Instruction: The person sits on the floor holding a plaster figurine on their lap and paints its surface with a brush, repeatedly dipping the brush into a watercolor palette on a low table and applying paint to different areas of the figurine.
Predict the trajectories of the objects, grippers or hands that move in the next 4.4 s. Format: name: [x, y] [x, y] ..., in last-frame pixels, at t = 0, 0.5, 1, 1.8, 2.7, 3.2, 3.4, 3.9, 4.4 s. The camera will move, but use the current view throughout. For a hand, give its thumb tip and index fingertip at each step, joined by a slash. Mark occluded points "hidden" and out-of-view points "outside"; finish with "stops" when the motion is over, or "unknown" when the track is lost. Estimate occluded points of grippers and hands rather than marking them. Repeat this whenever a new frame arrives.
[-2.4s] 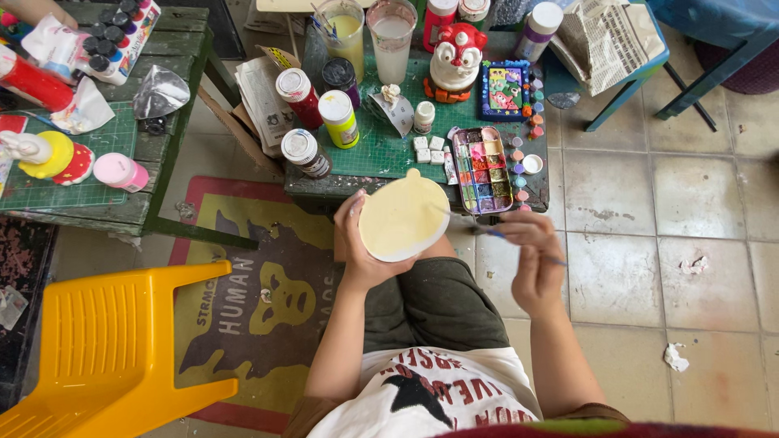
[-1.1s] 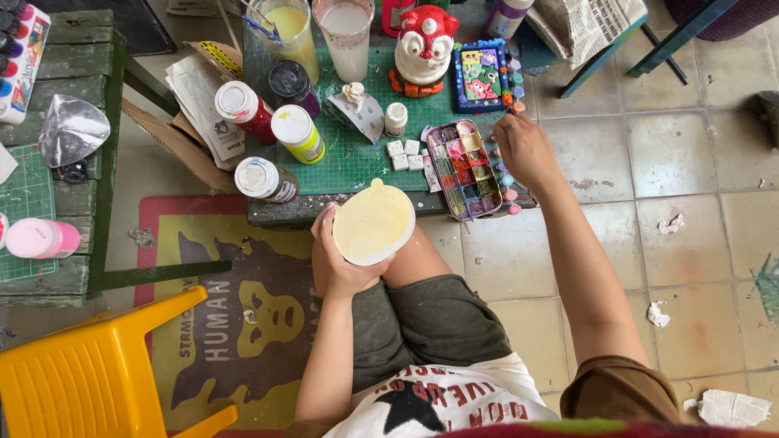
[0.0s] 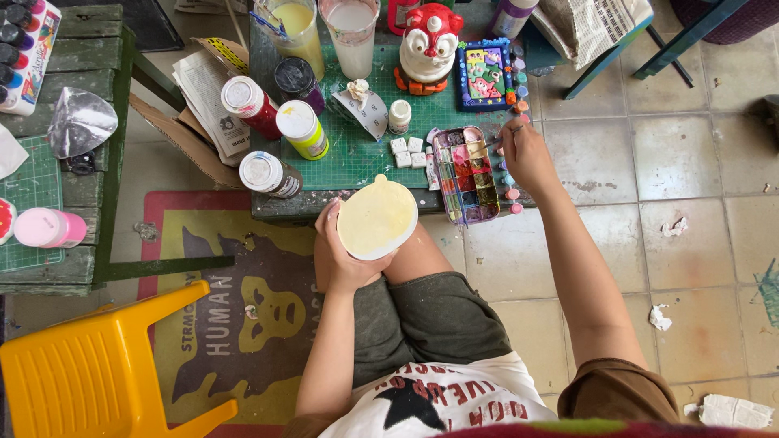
pale yellow bear-shaped plaster figurine: [377, 219] [376, 217] [373, 218] [380, 229] [408, 291] stops
thin blue-handled paintbrush: [502, 136] [487, 141] [490, 137] [550, 192] [500, 395] [494, 384] [502, 360] [499, 374] [491, 384]
left hand: [396, 245]/[334, 204] [396, 241]/[332, 205] [393, 241]/[330, 208] [402, 256]/[328, 223] [433, 315]/[344, 302] [426, 306]/[344, 299] [424, 308]/[342, 305] stops
right hand: [503, 131]/[505, 132] [488, 152]/[488, 148] [490, 138]/[491, 137] [565, 189]/[548, 189] [506, 394]/[513, 394] [495, 382]/[501, 384] [518, 356]/[518, 362] [509, 368]/[506, 372] [504, 381]/[503, 388]

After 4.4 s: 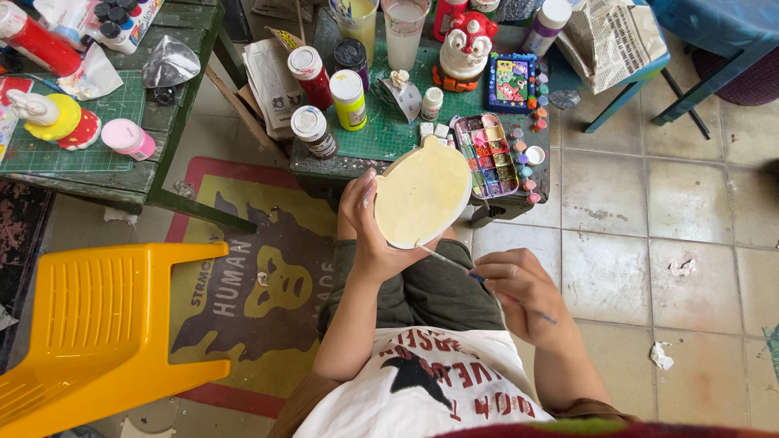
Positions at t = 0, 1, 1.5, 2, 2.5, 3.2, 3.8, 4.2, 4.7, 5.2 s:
pale yellow bear-shaped plaster figurine: [422, 195] [422, 194] [421, 195] [421, 194] [424, 189] [393, 167] stops
thin blue-handled paintbrush: [484, 282] [512, 247] [504, 246] [500, 234] [468, 213] [534, 144] [513, 128] [515, 119] [522, 112] [512, 115]
left hand: [438, 228]/[372, 186] [437, 229]/[371, 182] [438, 230]/[372, 183] [436, 231]/[372, 180] [438, 221]/[378, 169] [411, 193]/[355, 153] stops
right hand: [496, 284]/[495, 282] [523, 246]/[523, 244] [516, 243]/[515, 245] [514, 236]/[510, 236] [478, 219]/[475, 217] [543, 149]/[542, 147] [509, 119]/[510, 120] [512, 111]/[514, 112] [521, 96]/[522, 103] [508, 110]/[509, 110]

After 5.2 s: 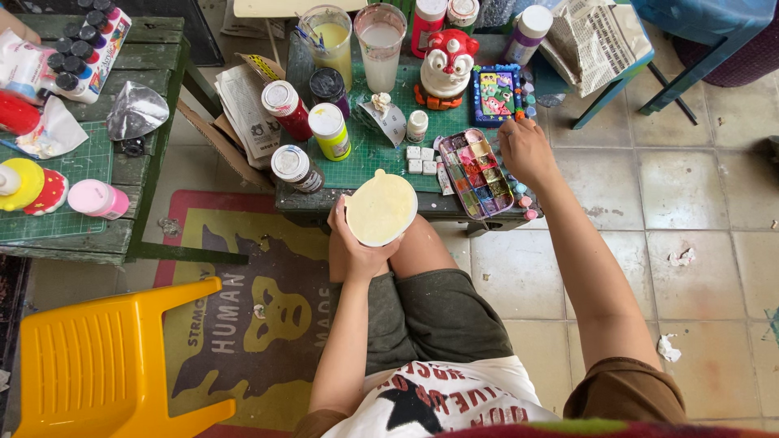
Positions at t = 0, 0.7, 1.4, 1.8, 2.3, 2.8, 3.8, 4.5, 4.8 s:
pale yellow bear-shaped plaster figurine: [381, 209] [382, 210] [397, 228] [398, 234] [396, 236] [398, 237] stops
thin blue-handled paintbrush: [502, 137] [494, 143] [509, 270] [502, 292] [517, 282] [519, 283] [519, 270] stops
left hand: [401, 233]/[340, 199] [401, 233]/[341, 198] [421, 260]/[339, 216] [423, 268]/[338, 230] [421, 270]/[336, 231] [423, 270]/[338, 233] [423, 273]/[344, 235] stops
right hand: [498, 133]/[498, 133] [495, 133]/[496, 136] [526, 269]/[521, 272] [520, 290]/[514, 296] [530, 281]/[530, 287] [532, 282]/[529, 288] [532, 273]/[528, 275] [529, 267]/[526, 269] [528, 273]/[527, 274]

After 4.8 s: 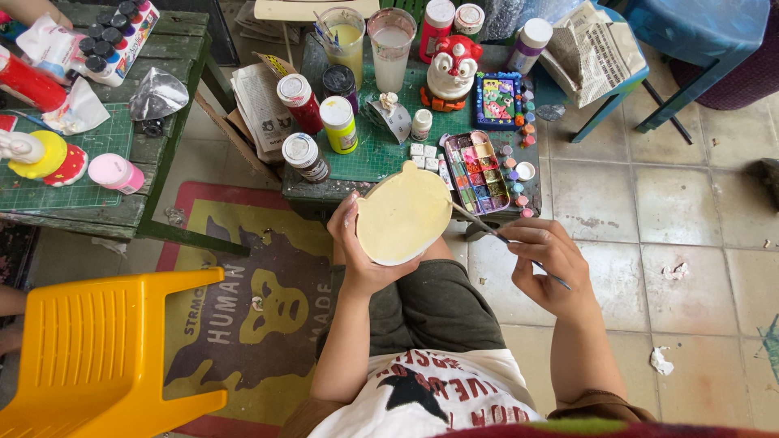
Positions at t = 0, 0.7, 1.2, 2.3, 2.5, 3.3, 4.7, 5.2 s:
thin blue-handled paintbrush: [510, 243] [524, 250] [517, 250] [522, 250] [521, 256] [519, 244] [518, 239] [506, 235]
right hand: [520, 248]/[519, 246] [543, 257]/[548, 257] [531, 251]/[532, 258] [539, 255]/[540, 258] [535, 259]/[536, 260] [535, 248]/[535, 250] [534, 242]/[532, 246] [519, 240]/[519, 242]

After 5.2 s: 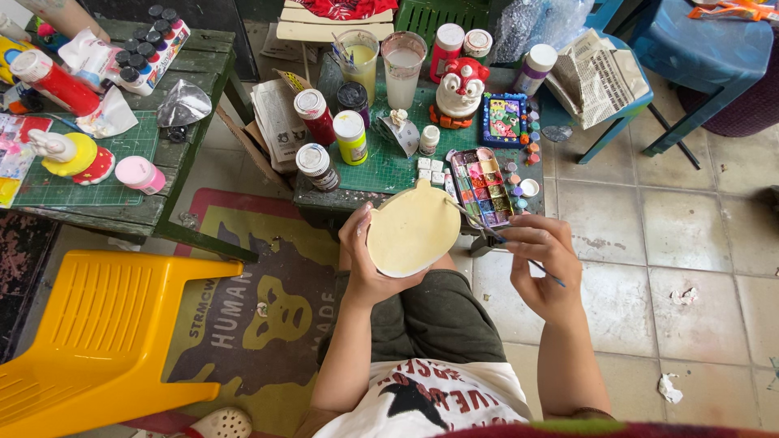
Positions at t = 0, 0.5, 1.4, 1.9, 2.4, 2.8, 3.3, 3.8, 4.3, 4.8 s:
pale yellow bear-shaped plaster figurine: [413, 230] [411, 227] [415, 206] stops
thin blue-handled paintbrush: [504, 242] [485, 263] [526, 173] [504, 158] [500, 156] [501, 161] [502, 152] [501, 155] [526, 182] [552, 209]
left hand: [427, 262]/[364, 216] [427, 257]/[365, 214] [431, 233]/[378, 187] stops
right hand: [517, 247]/[516, 248] [498, 268]/[498, 270] [532, 175]/[532, 172] [507, 155]/[509, 151] [498, 153]/[502, 151] [501, 160]/[503, 158] [499, 153]/[502, 149] [501, 152]/[503, 148] [559, 170]/[548, 165] [522, 211]/[530, 212]

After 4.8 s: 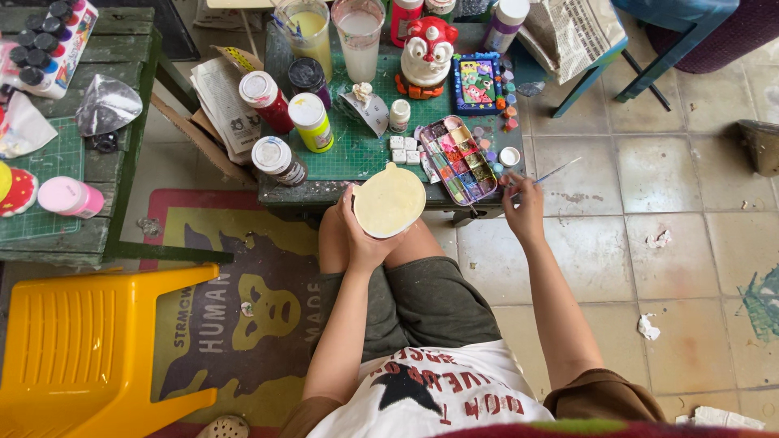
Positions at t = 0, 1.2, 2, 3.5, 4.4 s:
pale yellow bear-shaped plaster figurine: [388, 202] [421, 242] [438, 239] stops
thin blue-handled paintbrush: [536, 181] [481, 329] [486, 312] [480, 322] [493, 318]
left hand: [408, 227]/[348, 188] [438, 284]/[356, 225] [444, 289]/[379, 208] stops
right hand: [505, 186]/[514, 187] [504, 339]/[489, 335] [512, 313]/[501, 314] [497, 323]/[484, 323] [506, 316]/[498, 318]

